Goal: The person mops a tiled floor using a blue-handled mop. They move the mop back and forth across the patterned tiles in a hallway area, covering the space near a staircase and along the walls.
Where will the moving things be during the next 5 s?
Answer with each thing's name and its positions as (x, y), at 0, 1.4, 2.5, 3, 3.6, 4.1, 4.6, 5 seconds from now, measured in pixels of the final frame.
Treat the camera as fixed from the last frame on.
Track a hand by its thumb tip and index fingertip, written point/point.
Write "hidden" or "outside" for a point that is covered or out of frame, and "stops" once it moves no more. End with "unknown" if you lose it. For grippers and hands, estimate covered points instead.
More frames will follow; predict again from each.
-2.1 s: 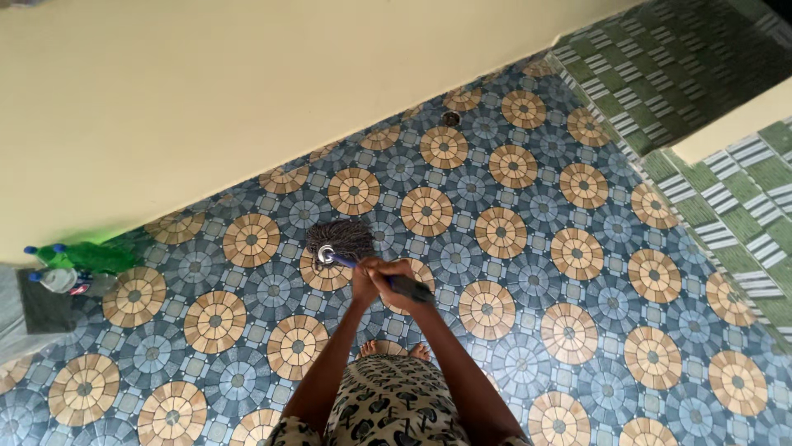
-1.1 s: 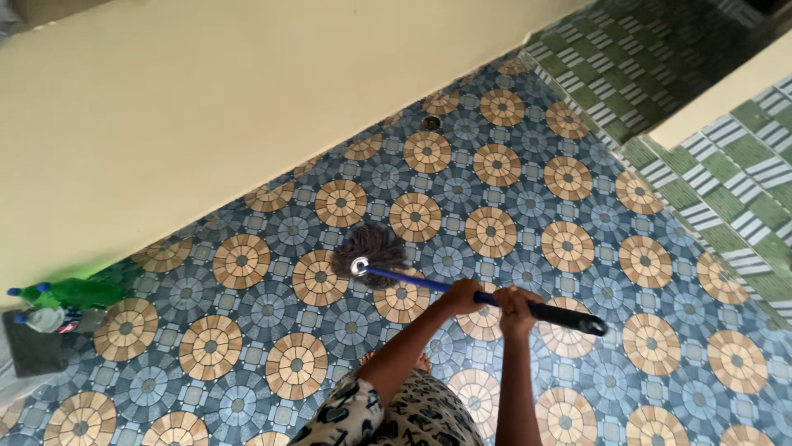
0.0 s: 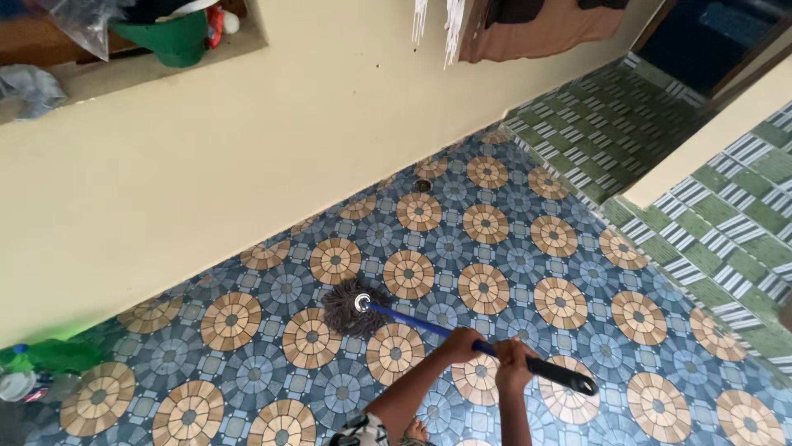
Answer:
blue-handled string mop: (439, 331) (441, 316) (456, 293) (351, 331) (421, 294) (522, 322) (562, 375) (474, 338)
left hand: (488, 353)/(489, 347) (485, 340)/(480, 339) (488, 321)/(478, 318) (405, 329)/(400, 329) (460, 317)/(457, 314) (530, 367)/(529, 365) (588, 425)/(584, 423) (510, 375)/(504, 363)
right hand: (516, 337)/(514, 361) (489, 348)/(486, 358) (495, 316)/(490, 329) (408, 332)/(412, 345) (464, 322)/(461, 327) (530, 367)/(527, 372) (621, 421)/(606, 432) (542, 362)/(530, 373)

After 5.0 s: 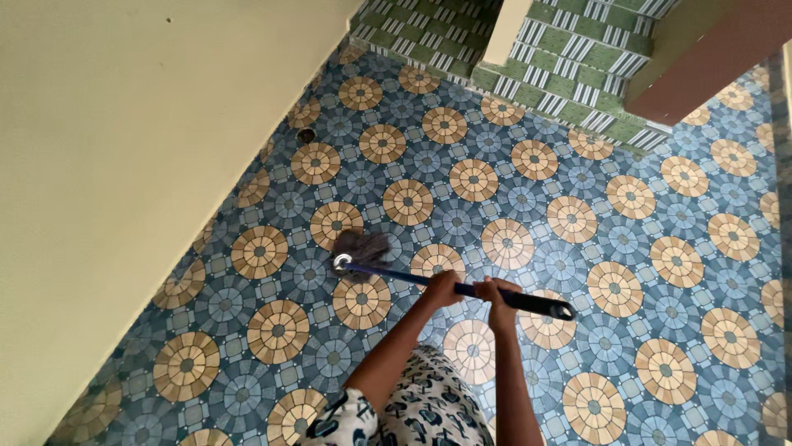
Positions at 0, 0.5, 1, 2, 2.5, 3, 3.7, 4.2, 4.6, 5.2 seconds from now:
blue-handled string mop: (422, 280) (336, 319) (433, 271) (650, 348) (551, 290) (386, 301) (429, 270) (598, 287) (716, 403) (697, 383)
left hand: (466, 298)/(458, 289) (387, 308)/(378, 309) (475, 277)/(472, 277) (651, 402)/(649, 397) (576, 326)/(571, 320) (427, 311)/(419, 309) (466, 279)/(460, 278) (609, 330)/(609, 330) outside (706, 433)/(694, 425)
right hand: (487, 279)/(481, 293) (386, 318)/(398, 325) (488, 282)/(494, 296) (706, 411)/(685, 416) (626, 316)/(614, 330) (432, 313)/(436, 318) (472, 292)/(480, 303) (619, 345)/(611, 351) outside (769, 442)/outside

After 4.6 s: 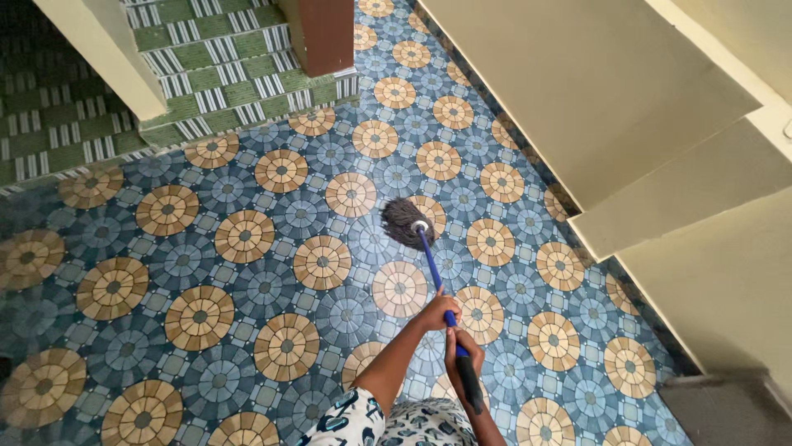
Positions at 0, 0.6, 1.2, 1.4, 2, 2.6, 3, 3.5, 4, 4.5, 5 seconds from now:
blue-handled string mop: (438, 285) (419, 283) (220, 341) (143, 405) outside (100, 402) (181, 287) (161, 311) outside outside (167, 327)
left hand: (458, 322)/(455, 320) (457, 301)/(448, 303) (274, 333)/(273, 336) (207, 377)/(203, 384) outside (162, 362)/(157, 366) (233, 297)/(228, 299) (218, 299)/(212, 301) (102, 418)/(100, 425) (106, 408)/(102, 415) (217, 313)/(214, 315)
right hand: (450, 328)/(448, 335) (459, 299)/(455, 314) (250, 350)/(258, 356) (170, 413)/(190, 408) outside (159, 384)/(172, 381) (218, 322)/(222, 326) (192, 302)/(205, 313) outside (92, 420)/(111, 421) (214, 312)/(220, 324)

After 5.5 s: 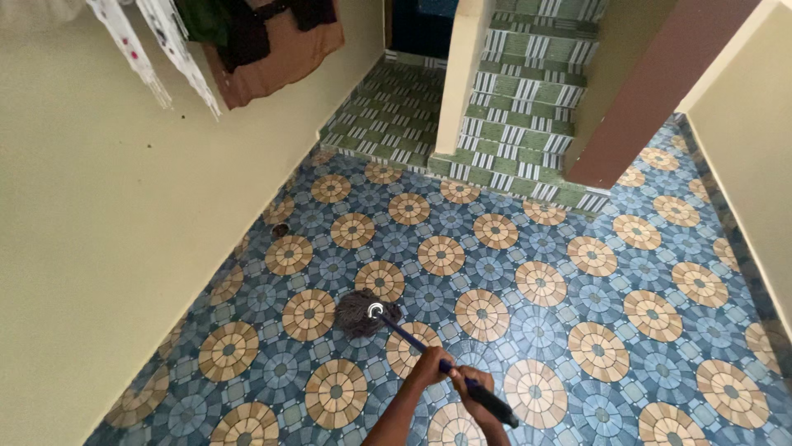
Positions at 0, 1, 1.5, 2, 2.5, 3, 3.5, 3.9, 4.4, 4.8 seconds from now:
blue-handled string mop: (421, 348) outside outside (433, 396) (502, 432) (419, 435) outside outside outside outside
left hand: (460, 365)/(449, 368) outside (332, 435)/(331, 433) (468, 430)/(470, 431) outside outside outside outside outside outside
right hand: (452, 368)/(457, 382) outside (334, 445)/outside (471, 445)/outside outside outside outside outside outside outside

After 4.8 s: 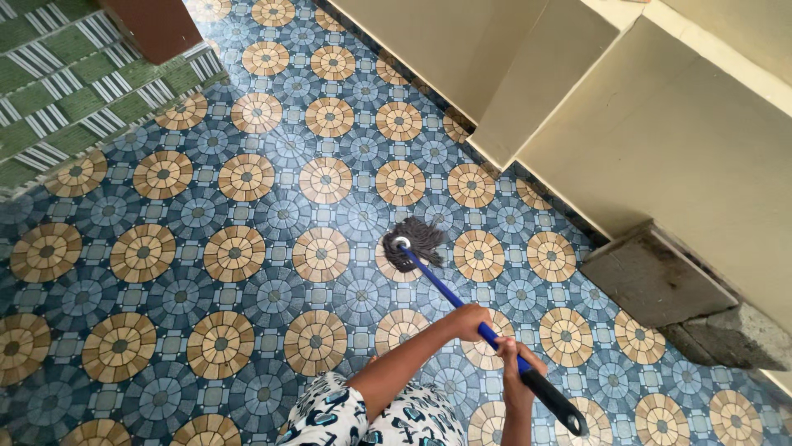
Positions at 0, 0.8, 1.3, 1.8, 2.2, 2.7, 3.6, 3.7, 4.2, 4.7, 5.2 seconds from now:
blue-handled string mop: (457, 304) (336, 261) (482, 308) (489, 315) (394, 246) (265, 213) (484, 282) (498, 294) (466, 272) (325, 196) (389, 232)
left hand: (487, 337)/(482, 334) (367, 284)/(365, 283) (498, 355)/(513, 358) (502, 384)/(502, 378) (419, 283)/(416, 281) (302, 223)/(299, 223) (491, 328)/(483, 324) (502, 344)/(495, 340) (464, 321)/(458, 313) (343, 221)/(341, 218) (410, 263)/(409, 262)
right hand: (509, 339)/(499, 347) (357, 318)/(370, 320) (517, 378)/(513, 374) (538, 371)/(528, 374) (425, 292)/(420, 294) (289, 261)/(296, 261) (464, 330)/(462, 333) (477, 339)/(475, 340) (457, 303)/(452, 313) (316, 244)/(321, 246) (389, 286)/(394, 294)

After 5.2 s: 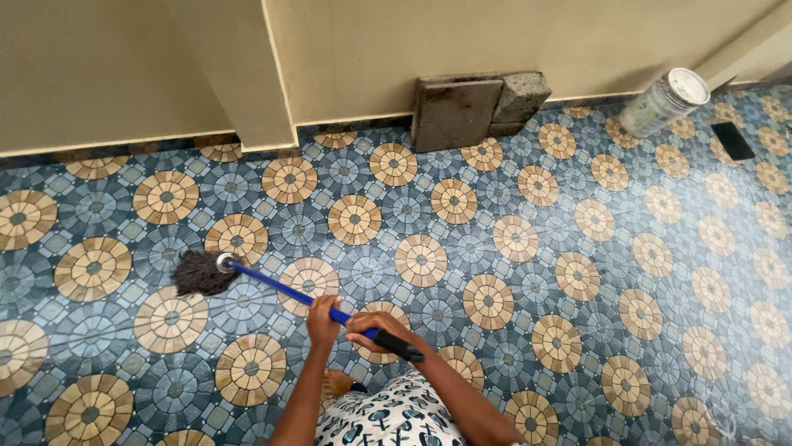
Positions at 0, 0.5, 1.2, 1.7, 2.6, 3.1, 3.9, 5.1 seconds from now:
blue-handled string mop: (298, 296) (501, 276) (571, 284) (416, 299) (386, 329) (554, 301) (583, 303) (439, 309)
left hand: (338, 297)/(337, 296) (527, 306)/(518, 305) (595, 313)/(588, 309) (453, 306)/(446, 305) (422, 318)/(422, 317) (588, 328)/(581, 328) (610, 328)/(602, 328) (456, 297)/(457, 305)
right hand: (346, 340)/(356, 342) (533, 325)/(533, 331) (632, 306)/(624, 316) (468, 311)/(465, 319) (453, 354)/(456, 353) (602, 349)/(602, 354) (669, 324)/(662, 339) (498, 334)/(497, 334)

